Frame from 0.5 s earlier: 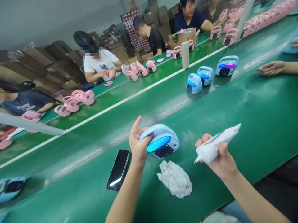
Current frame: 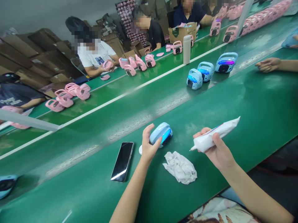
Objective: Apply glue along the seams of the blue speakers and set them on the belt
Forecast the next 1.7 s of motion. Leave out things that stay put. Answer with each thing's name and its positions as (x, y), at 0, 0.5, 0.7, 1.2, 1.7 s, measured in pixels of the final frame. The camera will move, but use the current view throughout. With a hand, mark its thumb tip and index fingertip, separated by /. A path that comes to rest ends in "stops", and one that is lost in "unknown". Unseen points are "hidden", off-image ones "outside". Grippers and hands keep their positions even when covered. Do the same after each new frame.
light blue speaker with glowing strip: (161, 134) (160, 137) (160, 150) (159, 165) (160, 169)
white glue tube: (216, 135) (246, 141) (265, 178) (264, 213) hidden
left hand: (161, 137)/(153, 126) (152, 134)/(155, 132) (141, 143)/(149, 143) (139, 155)/(144, 156) (141, 157)/(147, 159)
right hand: (214, 133)/(202, 134) (228, 147)/(213, 137) (248, 191)/(228, 157) (227, 215)/(219, 175) (234, 218)/(224, 183)

